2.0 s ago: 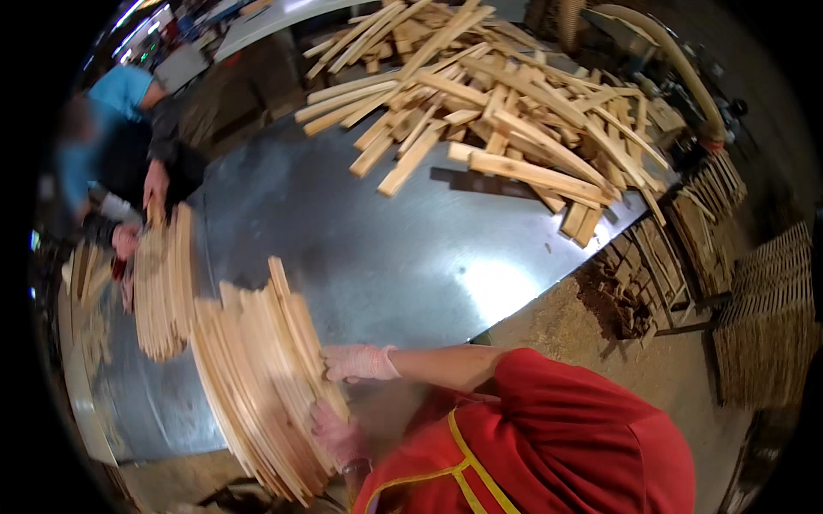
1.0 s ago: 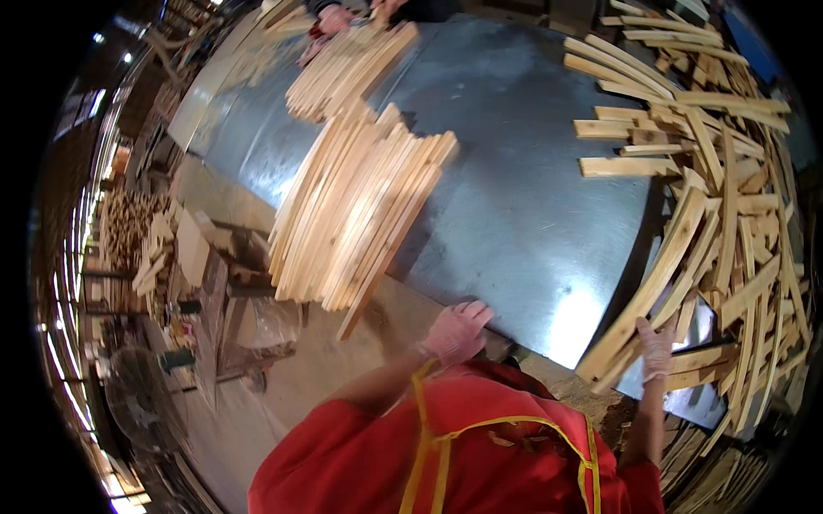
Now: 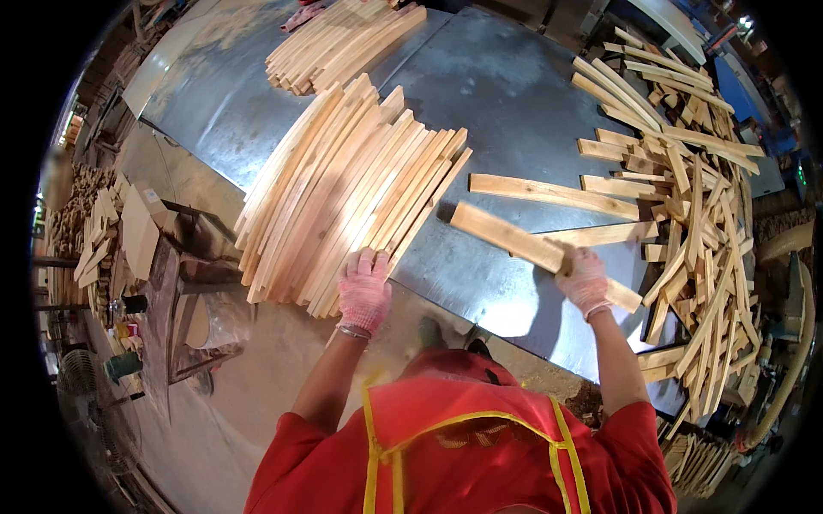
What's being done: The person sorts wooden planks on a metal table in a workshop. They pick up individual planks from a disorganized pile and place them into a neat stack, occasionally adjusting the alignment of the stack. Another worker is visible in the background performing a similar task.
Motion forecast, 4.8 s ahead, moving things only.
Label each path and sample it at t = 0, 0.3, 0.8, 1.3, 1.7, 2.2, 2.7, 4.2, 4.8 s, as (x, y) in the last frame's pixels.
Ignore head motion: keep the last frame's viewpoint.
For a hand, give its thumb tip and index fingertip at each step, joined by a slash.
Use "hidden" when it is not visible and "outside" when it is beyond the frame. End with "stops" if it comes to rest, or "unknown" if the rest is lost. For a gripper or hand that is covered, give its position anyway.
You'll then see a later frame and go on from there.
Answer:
flat wooden plank: (543, 254) (548, 189) (543, 214) (429, 224) (449, 197) (434, 208) (434, 208) hidden hidden
flat wooden plank: (556, 194) (528, 193) (543, 224) (420, 226) (437, 194) (699, 222) (686, 210) hidden hidden
long pale wooden plank: (594, 235) (594, 235) (594, 235) (594, 235) (594, 235) (594, 235) (594, 235) (601, 242) (538, 260)
tan wooden plank: hidden hidden hidden hidden hidden hidden hidden (692, 248) (601, 241)
pair of wooden planks: hidden hidden hidden hidden hidden hidden hidden (699, 299) (598, 289)
left hand: (386, 284)/(383, 253) (360, 315)/(346, 284) (332, 321)/(342, 318) (316, 315)/(331, 316) (416, 234)/(411, 217) (285, 255)/(288, 234) (381, 273)/(381, 247) (523, 260)/(523, 228) (477, 326)/(476, 318)
right hand: (560, 271)/(565, 244) (578, 211)/(573, 184) (553, 207)/(546, 210) (426, 235)/(439, 227) (422, 240)/(435, 227) (477, 241)/(486, 218) (673, 224)/(664, 218) (681, 310)/(705, 307) (584, 293)/(607, 272)

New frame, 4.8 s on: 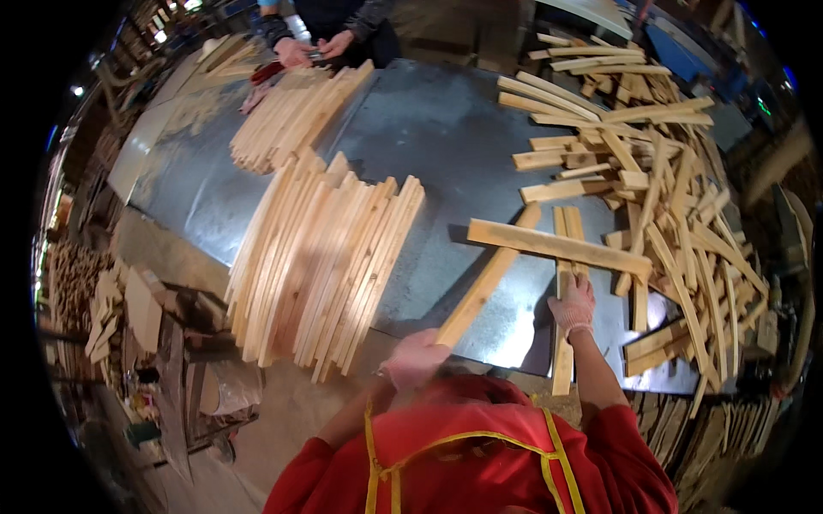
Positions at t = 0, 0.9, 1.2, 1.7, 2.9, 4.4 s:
long pale wooden plank: (486, 280) (387, 277) (387, 277) (387, 277) hidden hidden
tan wooden plank: (559, 247) (507, 259) (523, 271) (424, 301) (374, 291) (374, 291)
pair of wooden planks: (567, 293) (577, 284) (534, 298) (441, 294) (394, 279) (394, 279)
left hand: (446, 352)/(447, 347) (474, 278)/(465, 250) (476, 325)/(468, 313) (401, 344)/(393, 324) (328, 389)/(331, 389) (352, 383)/(357, 381)
right hand: (553, 301)/(572, 275) (569, 316)/(590, 286) (536, 288)/(534, 271) (428, 307)/(453, 286) (417, 303)/(428, 282) (402, 298)/(412, 281)

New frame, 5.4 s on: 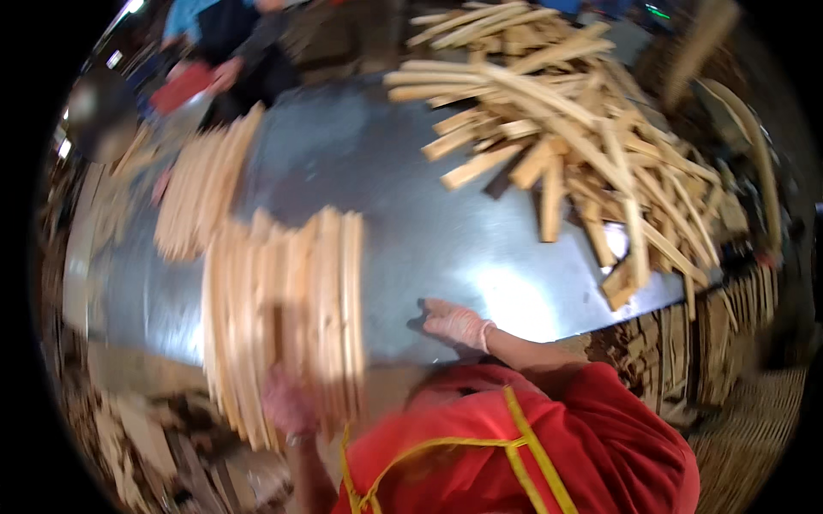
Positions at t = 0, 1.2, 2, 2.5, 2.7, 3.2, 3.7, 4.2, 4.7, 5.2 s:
pale wooden plank: hidden (509, 199) (520, 162) (515, 165) (506, 169) (409, 269) (357, 324) hidden hidden hidden
long pale wooden plank: hidden (579, 159) (579, 159) (579, 159) (579, 159) (579, 159) (579, 159) (579, 159) (531, 216) (375, 288)
tan wooden plank: hidden (649, 218) (644, 242) (587, 265) (587, 265) (525, 262) (425, 266) (365, 295) (373, 300) hidden
thin wooden plank: hidden hidden hidden hidden hidden hidden hidden (619, 165) (600, 148) (505, 157)
wide wooden plank: hidden hidden hidden hidden hidden hidden hidden (677, 158) (636, 166) (590, 214)
bunch of long wooden planks: hidden hidden hidden hidden hidden hidden hidden hidden (560, 165) (535, 213)
left hand: (291, 383)/(275, 371) (467, 355)/(443, 317) (395, 324)/(375, 291) (517, 206)/(508, 195) (519, 211)/(511, 202) (402, 352)/(390, 330) (416, 340)/(401, 321) (396, 325)/(380, 292) (472, 280)/(461, 254) (378, 359)/(357, 337)
right hand: (424, 325)/(425, 303) (515, 227)/(525, 190) (568, 207)/(575, 205) (666, 226)/(676, 227) (614, 240)/(634, 232) (530, 266)/(532, 258) (428, 331)/(424, 324) (642, 204)/(651, 201) (603, 201)/(617, 184) (527, 266)/(529, 260)

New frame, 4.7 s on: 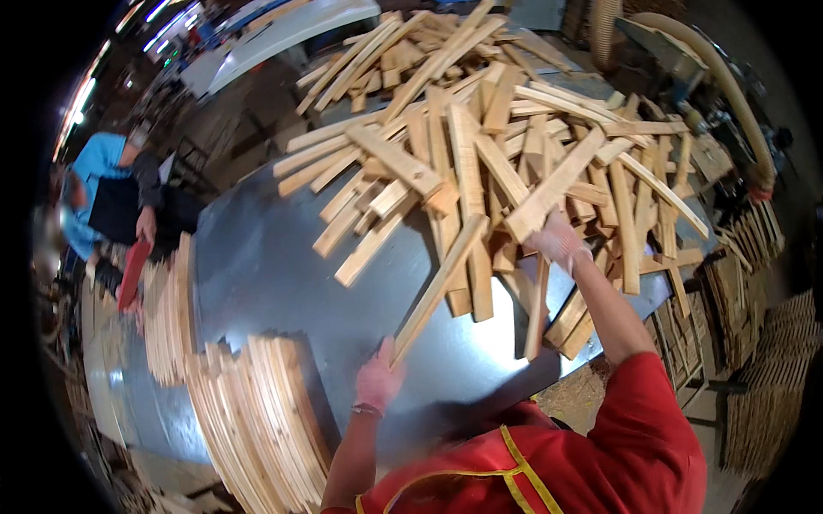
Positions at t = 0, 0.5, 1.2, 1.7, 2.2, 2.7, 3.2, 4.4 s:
long pale wooden plank: (437, 290) (305, 400) (321, 415) (321, 415) (323, 396) (285, 407) (333, 55) hidden
thin wooden plank: (504, 173) (370, 250) (318, 381) (306, 382) (327, 373) (280, 427) (280, 427) hidden
wide wooden plank: (556, 184) (478, 297) (493, 289) (366, 391) (341, 415) (278, 439) (278, 439) hidden
bunch of long wooden planks: (463, 212) (426, 300) (367, 366) (367, 366) (367, 366) (367, 366) (399, 336) (309, 449)
left hand: (398, 368)/(383, 343) (337, 449)/(313, 435) (364, 429)/(340, 412) (367, 419)/(347, 405) (354, 449)/(343, 433) (324, 453)/(297, 429) (440, 418)/(412, 389) (366, 495)/(375, 486)
right hand: (526, 240)/(547, 204) (440, 351)/(450, 336) (521, 266)/(520, 259) (383, 367)/(388, 342) (358, 390)/(363, 361) (342, 452)/(335, 437) (437, 179)/(444, 159) (357, 445)/(355, 423)

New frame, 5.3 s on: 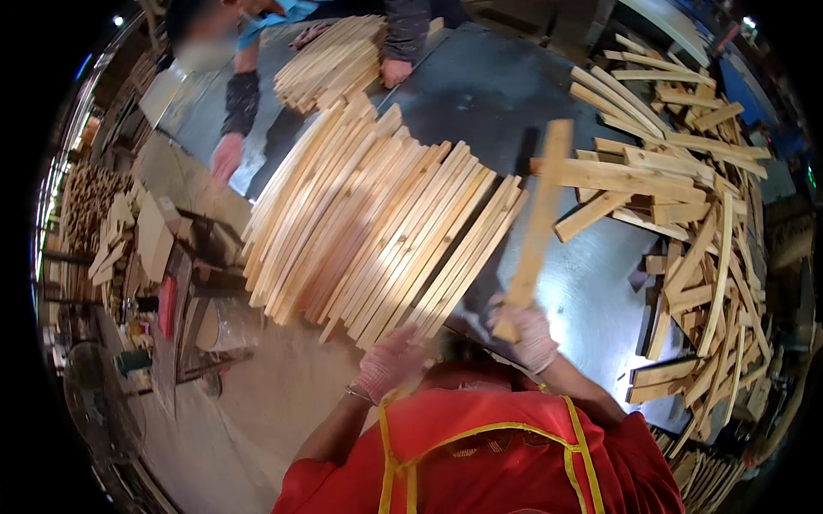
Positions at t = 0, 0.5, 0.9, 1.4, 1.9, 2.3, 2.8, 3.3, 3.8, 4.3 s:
stack of aligned wooden planks: (375, 225) (375, 225) (381, 228) (359, 225) (329, 224) (301, 186) (304, 169) (296, 176) stops
bunch of long wooden planks: (465, 263) (465, 263) (468, 260) (429, 257) hidden hidden hidden hidden hidden hidden
short wooden plank: (536, 231) (469, 280) (467, 272) (467, 266) hidden hidden hidden hidden hidden hidden
pair of wooden planks: (620, 180) (620, 180) (620, 180) (620, 180) (620, 180) (620, 180) (620, 180) (620, 180) (606, 202) (386, 206)
flat wooden plank: hidden hidden hidden hidden hidden hidden (662, 248) (662, 248) (625, 243) (441, 258)
left hand: (423, 355)/(413, 330) (363, 345)/(370, 351) (337, 340)/(357, 335) (405, 283)/(397, 262) (331, 266)/(320, 241) (290, 254)/(281, 231) (246, 233)/(242, 218) (456, 211)/(471, 167) (523, 255)/(516, 249) (354, 303)/(337, 293)
right hand: (514, 300)/(514, 283) (549, 252)/(543, 247) (466, 296)/(478, 267) (473, 265)/(481, 248) (466, 267)/(468, 254) (392, 237)/(391, 228) (357, 218)/(373, 207) (673, 244)/(684, 258) (636, 237)/(635, 227) (434, 258)/(435, 254)

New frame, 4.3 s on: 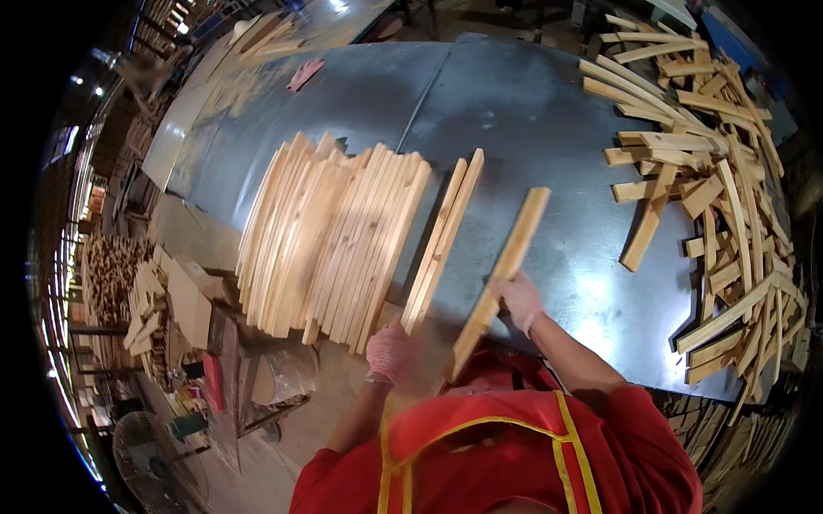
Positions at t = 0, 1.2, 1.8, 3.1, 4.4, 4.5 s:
thin wooden plank: hidden (636, 276) (592, 262) hidden hidden hidden
pale wooden plank: (733, 315) (733, 315) (710, 252) hidden hidden hidden
bunch of wooden planks: hidden (684, 150) (684, 150) (684, 150) (525, 243) (532, 239)
tan wooden plank: hidden (700, 197) (700, 197) (700, 197) (567, 233) (570, 231)
left hand: (419, 339)/(400, 332) (624, 322)/(617, 288) (557, 318)/(557, 293) (646, 218)/(644, 176) (513, 325)/(489, 280) (523, 312)/(493, 267)
right hand: (493, 283)/(492, 277) (676, 307)/(676, 295) (689, 301)/(703, 298) (751, 243)/(763, 242) (532, 305)/(532, 301) (544, 299)/(541, 290)

